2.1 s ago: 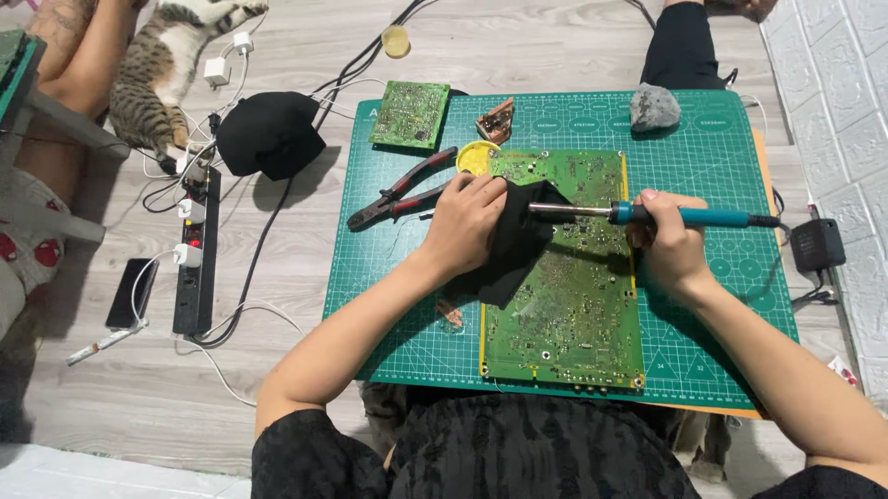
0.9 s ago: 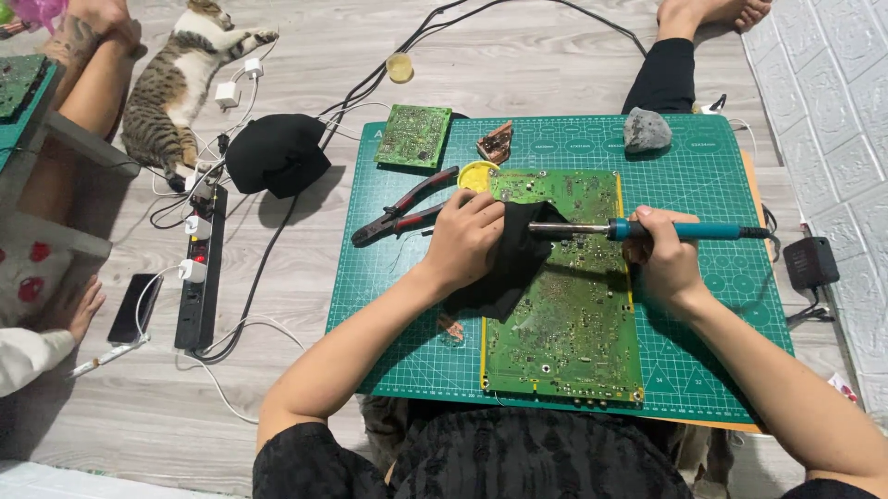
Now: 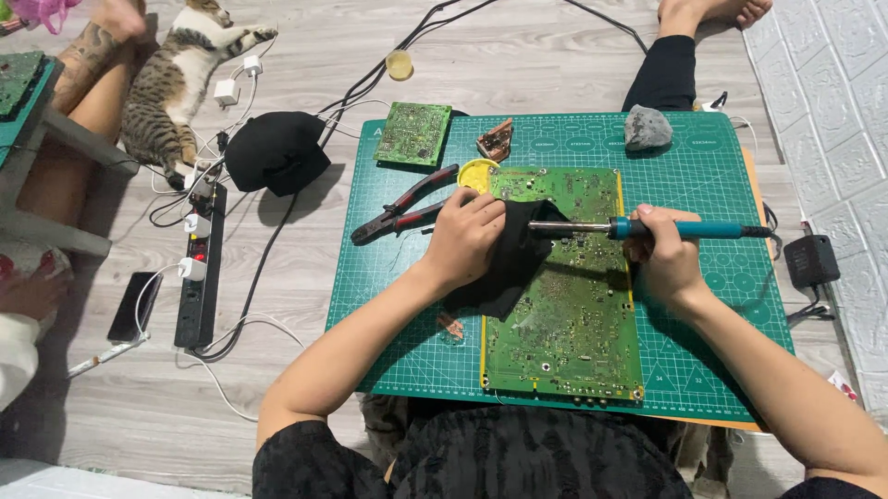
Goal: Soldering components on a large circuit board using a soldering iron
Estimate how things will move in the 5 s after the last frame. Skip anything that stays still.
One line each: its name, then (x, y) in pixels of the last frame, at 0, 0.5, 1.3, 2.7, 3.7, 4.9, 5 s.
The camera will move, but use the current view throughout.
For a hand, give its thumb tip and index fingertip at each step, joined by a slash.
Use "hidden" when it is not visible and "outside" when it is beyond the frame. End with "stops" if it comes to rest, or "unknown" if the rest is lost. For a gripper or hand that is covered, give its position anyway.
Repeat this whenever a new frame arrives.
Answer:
teal-handled soldering iron: (649, 229) (649, 228) (650, 227) (650, 229) (656, 218) (649, 205) (646, 199)
right hand: (642, 204)/(635, 248) (642, 204)/(633, 249) (643, 204)/(638, 250) (644, 204)/(637, 250) (660, 197)/(647, 224) (666, 184)/(664, 208) (664, 182)/(662, 199)

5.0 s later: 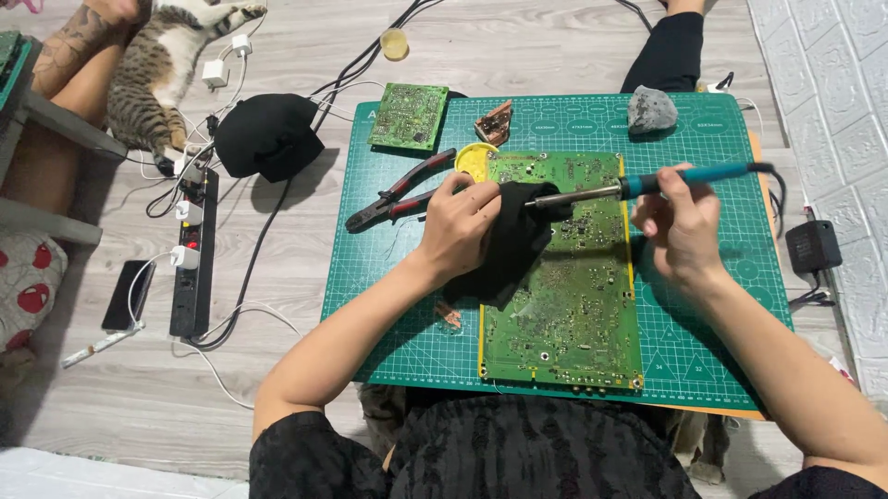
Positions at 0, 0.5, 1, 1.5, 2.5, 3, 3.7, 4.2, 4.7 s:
left hand: (498, 206)/(495, 214) (500, 203)/(497, 215) (500, 204)/(501, 211) (495, 197)/(499, 197) (498, 205)/(492, 214) (499, 202)/(495, 216) (516, 197)/(519, 188) (509, 193)/(515, 188) (509, 192)/(515, 194)
right hand: (667, 167)/(665, 185) (667, 175)/(661, 182) (640, 178)/(652, 212) (631, 185)/(638, 179) (659, 175)/(652, 184) (647, 181)/(642, 185) (650, 180)/(645, 185) (660, 177)/(655, 182) (660, 179)/(654, 184)

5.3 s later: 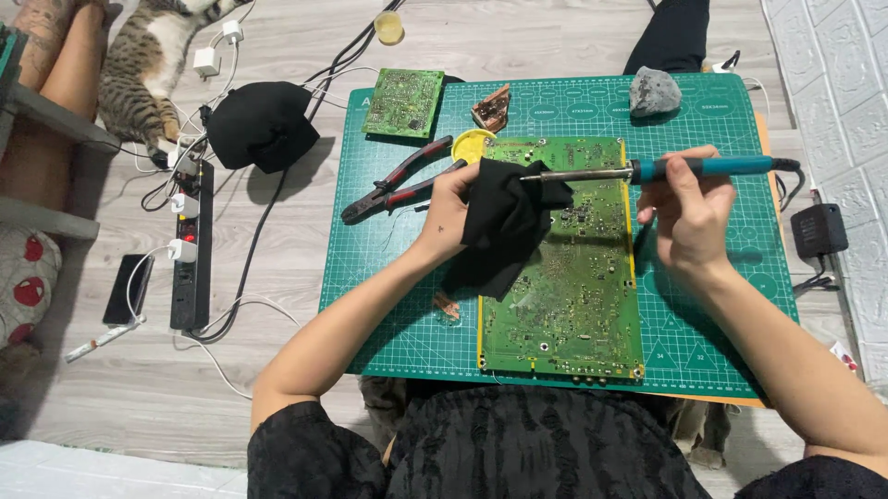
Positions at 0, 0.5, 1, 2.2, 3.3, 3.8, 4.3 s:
teal-handled soldering iron: (658, 171) (646, 183) (640, 188) (639, 196) (621, 222) (633, 220) (630, 214)
left hand: (509, 199)/(516, 176) (494, 187)/(494, 186) (492, 179)/(496, 174) (489, 180)/(495, 155) (496, 204)/(507, 118) (495, 202)/(507, 129) (508, 199)/(521, 219)
right hand: (670, 160)/(672, 166) (636, 193)/(654, 171) (624, 201)/(645, 175) (618, 208)/(637, 179) (595, 233)/(612, 214) (604, 231)/(617, 216) (610, 223)/(619, 207)

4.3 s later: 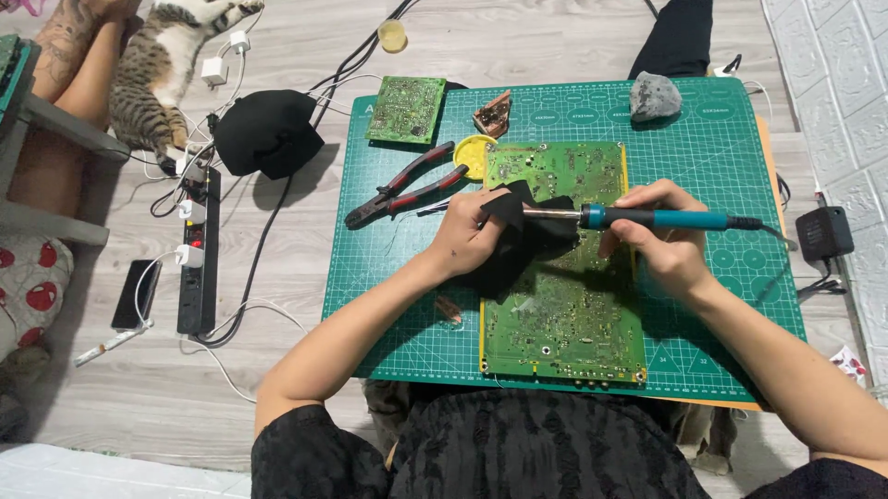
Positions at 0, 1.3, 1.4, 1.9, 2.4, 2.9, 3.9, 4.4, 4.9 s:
teal-handled soldering iron: (630, 218) (625, 200) (626, 200) (622, 199) (624, 201) (625, 199) (664, 172) stops
black cloth: (516, 237) (520, 243) (521, 244) (517, 242) (518, 243) (518, 242) (471, 245) (448, 248) (437, 261)
left hand: (508, 203)/(522, 223) (524, 227)/(501, 232) (526, 227)/(503, 229) (526, 224)/(503, 229) (525, 226)/(504, 229) (525, 228)/(503, 226) (496, 189)/(480, 135) (465, 186)/(477, 166) (502, 209)/(497, 213)
right hand: (610, 226)/(618, 211) (618, 194)/(610, 188) (621, 194)/(612, 188) (617, 194)/(609, 188) (622, 194)/(613, 189) (623, 194)/(617, 189) (658, 145)/(655, 163) (663, 142)/(664, 163) (670, 140)/(668, 163)

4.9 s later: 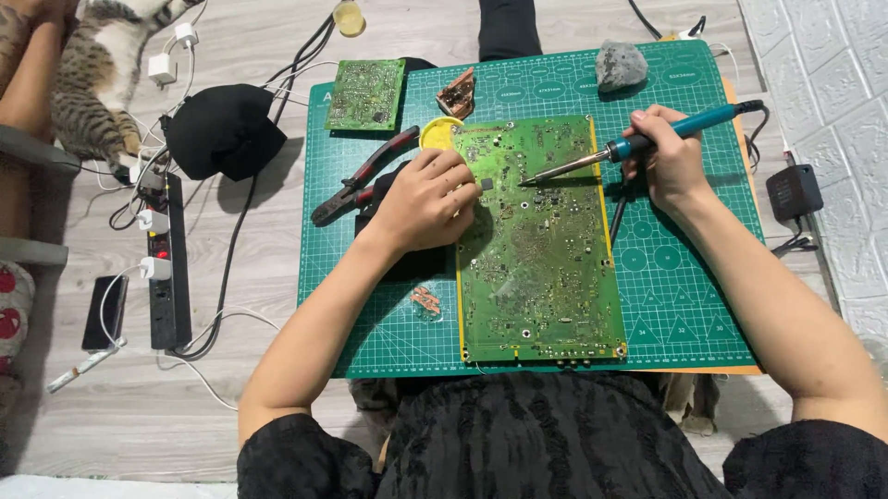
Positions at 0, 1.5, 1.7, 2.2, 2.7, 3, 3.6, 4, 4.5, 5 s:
right hand: (638, 110)/(636, 133) (643, 107)/(642, 132) (644, 106)/(642, 132) (643, 106)/(640, 132) (643, 107)/(640, 132) (648, 103)/(639, 134) (641, 112)/(627, 144) (631, 113)/(618, 144) stops

